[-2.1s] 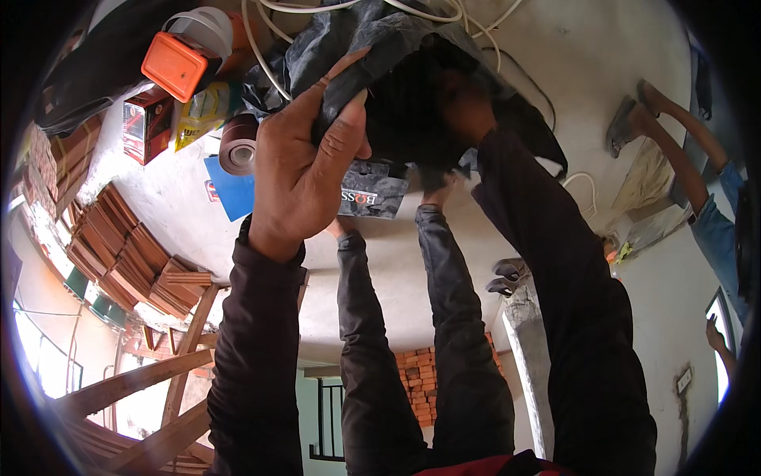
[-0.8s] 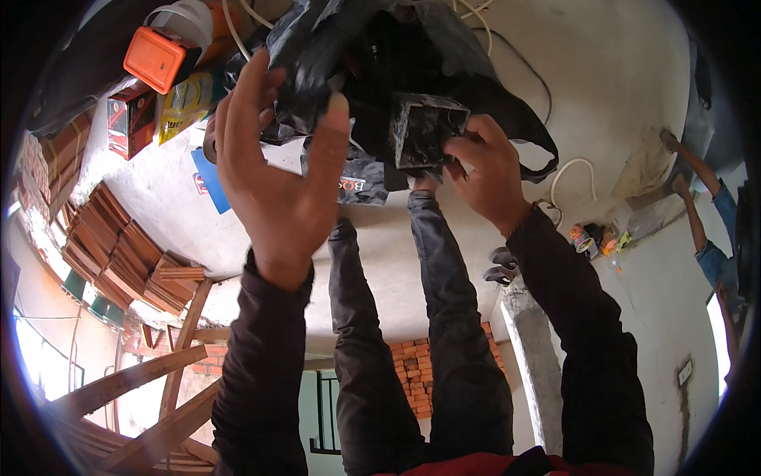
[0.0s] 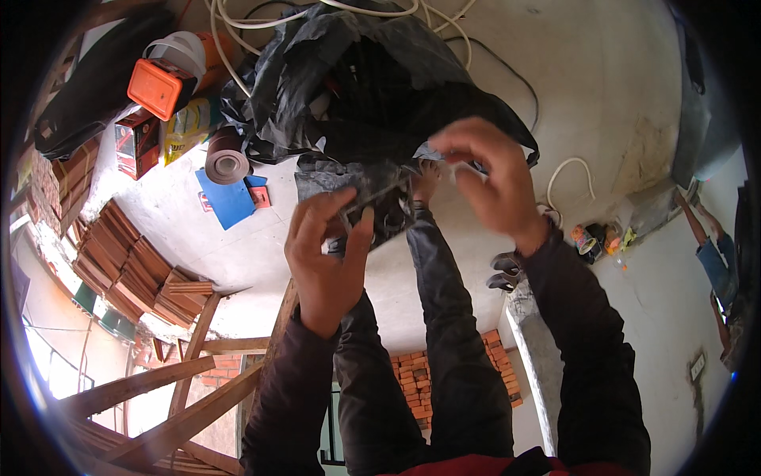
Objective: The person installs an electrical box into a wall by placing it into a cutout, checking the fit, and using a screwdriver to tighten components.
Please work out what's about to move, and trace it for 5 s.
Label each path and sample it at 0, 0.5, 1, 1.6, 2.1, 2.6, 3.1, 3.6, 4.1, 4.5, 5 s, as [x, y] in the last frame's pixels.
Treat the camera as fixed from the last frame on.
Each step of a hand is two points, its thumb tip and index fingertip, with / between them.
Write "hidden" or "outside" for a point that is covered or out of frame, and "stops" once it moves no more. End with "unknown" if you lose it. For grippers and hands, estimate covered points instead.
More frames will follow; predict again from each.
black plastic bag: [375, 83] [371, 87] [360, 90] stops
worn black electrical box: [378, 205] [404, 298] [393, 268] [418, 106] hidden hidden hidden hidden hidden hidden hidden
clean black electrical box: hidden hidden hidden [508, 120] [548, 198] outside hidden outside outside outside outside
left hand: [364, 219]/[350, 193] [396, 292]/[391, 278] [382, 269]/[370, 253] [402, 100]/[379, 105] [389, 139]/[376, 136] outside unknown
right hand: [453, 171]/[433, 154] [415, 79]/[412, 70] [410, 74]/[411, 60] [524, 131]/[524, 153] [585, 218]/[558, 211] outside unknown

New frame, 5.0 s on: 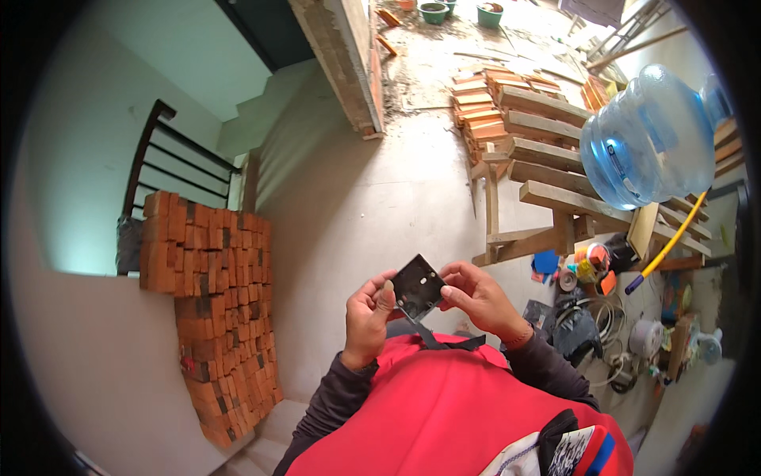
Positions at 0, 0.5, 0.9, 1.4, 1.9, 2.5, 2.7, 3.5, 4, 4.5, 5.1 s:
worn black electrical box: hidden hidden hidden hidden hidden hidden hidden [569, 337] [569, 333] [575, 338] [591, 371]
clean black electrical box: [417, 287] [423, 219] [427, 142] [437, 61] [467, 114] [493, 367] [503, 397] [569, 372] hidden hidden hidden
cement-stained electrical box: hidden hidden hidden hidden hidden hidden hidden hidden hidden [573, 374] [595, 381]
left hand: [390, 286]/[396, 274] [398, 202]/[410, 197] [403, 128]/[408, 128] [423, 52]/[426, 49] [462, 97]/[472, 103] [524, 326]/[528, 324] [553, 335]/[551, 330] [559, 340]/[562, 330] [566, 338]/[570, 333] [574, 342]/[576, 333] [599, 364]/[591, 363]
right hand: [444, 290]/[439, 280] [446, 233]/[448, 227] [446, 152]/[448, 150] [452, 79]/[456, 75] [461, 127]/[471, 136] [483, 377]/[480, 384] [495, 404]/[492, 409] [567, 372]/[568, 378] [562, 337]/[564, 342] [571, 378]/[567, 380] [594, 383]/[592, 383]

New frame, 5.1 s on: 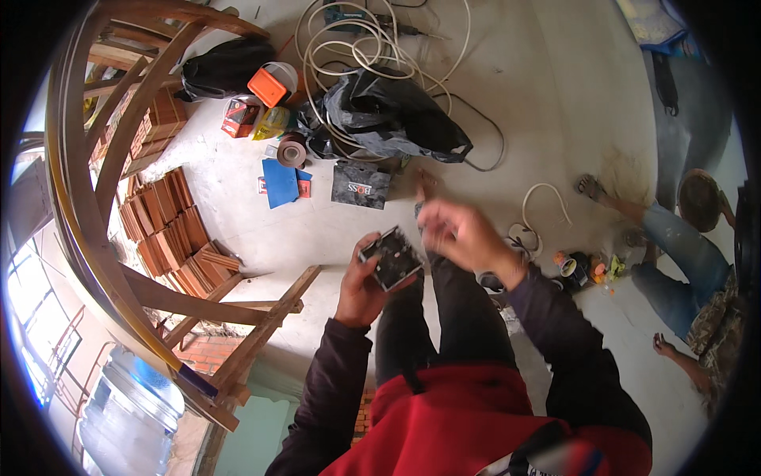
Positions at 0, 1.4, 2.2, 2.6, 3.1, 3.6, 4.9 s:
worn black electrical box: [390, 258] [386, 159] hidden hidden hidden hidden hidden
cement-stained electrical box: [423, 220] [436, 147] [379, 399] outside outside [234, 459] [119, 351]
left hand: [370, 257]/[380, 234] [388, 167]/[388, 153] [316, 424]/[366, 368] outside outside [238, 465]/[229, 453] [122, 356]/[121, 350]
right hand: [424, 234]/[428, 226] [458, 146]/[431, 156] [455, 411]/[382, 382] outside outside [229, 459]/[236, 457] [146, 332]/[149, 330]

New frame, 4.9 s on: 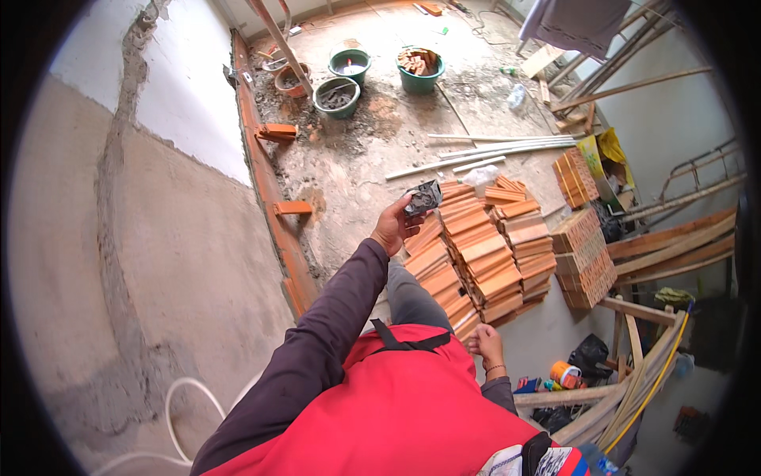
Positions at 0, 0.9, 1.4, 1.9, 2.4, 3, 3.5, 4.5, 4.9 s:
cement-stained electrical box: [423, 198] [346, 72] [351, 74] [389, 40] [376, 8] outside outside [282, 33] [282, 41]
left hand: [406, 197]/[419, 200] [346, 81]/[338, 78] [350, 78]/[343, 76] [389, 39]/[382, 42] [375, 8]/[370, 11] outside outside [283, 32]/[283, 36] [281, 38]/[280, 45]
right hand: [478, 327]/[475, 328] [448, 182]/[445, 186] [433, 146]/[430, 150] [464, 103]/[462, 107] [453, 37]/[453, 39] outside outside [269, 39]/[272, 39] [251, 71]/[253, 74]

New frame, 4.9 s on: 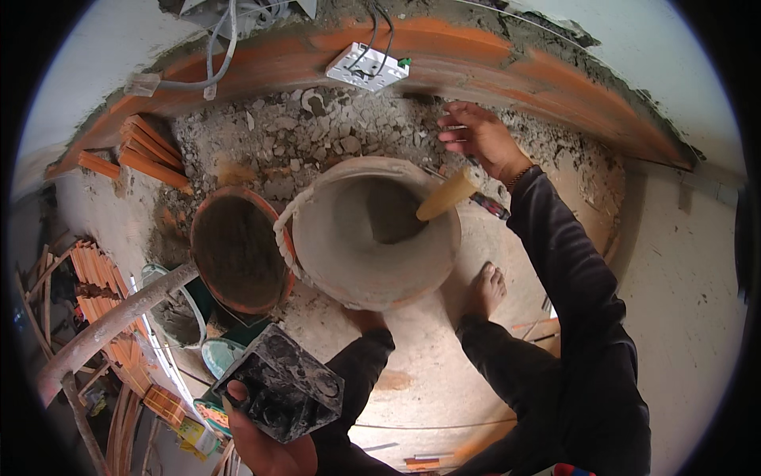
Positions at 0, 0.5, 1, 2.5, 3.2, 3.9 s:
cement-stained electrical box: [282, 384] [248, 351] [237, 360] [412, 24] outside outside
white wired socket plate: [367, 67] [363, 67] [368, 74] [387, 68] stops
left hand: [225, 412]/[233, 364] [209, 405]/[198, 351] [198, 408]/[192, 360] [385, 12]/[373, 4] [383, 15]/[371, 6] [389, 14]/outside
right hand: [454, 109]/[444, 110] [403, 61]/[378, 79] [399, 74]/[381, 77] [459, 36]/[444, 40] [453, 17]/[443, 12] outside

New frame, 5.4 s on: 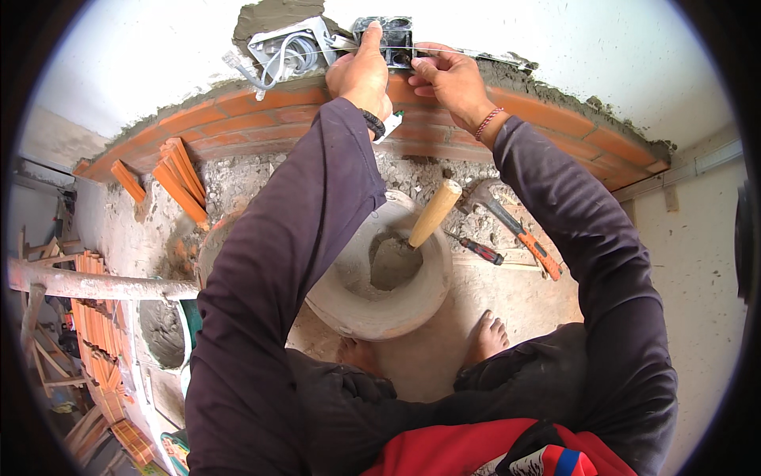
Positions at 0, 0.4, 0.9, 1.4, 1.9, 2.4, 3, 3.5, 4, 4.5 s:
left hand: [377, 27]/[369, 44] [380, 27]/[369, 43] [376, 29]/[363, 58] [379, 27]/[358, 58] [381, 27]/[354, 63] [383, 25]/[354, 62] [381, 25]/[371, 50] [377, 25]/[350, 62] stops
right hand: [413, 64]/[413, 53] [416, 66]/[415, 56] [419, 68]/[417, 55] [423, 70]/[421, 55] [433, 86]/[427, 79] [441, 127]/[435, 127] [431, 132]/[427, 132] [426, 128]/[421, 131] stops

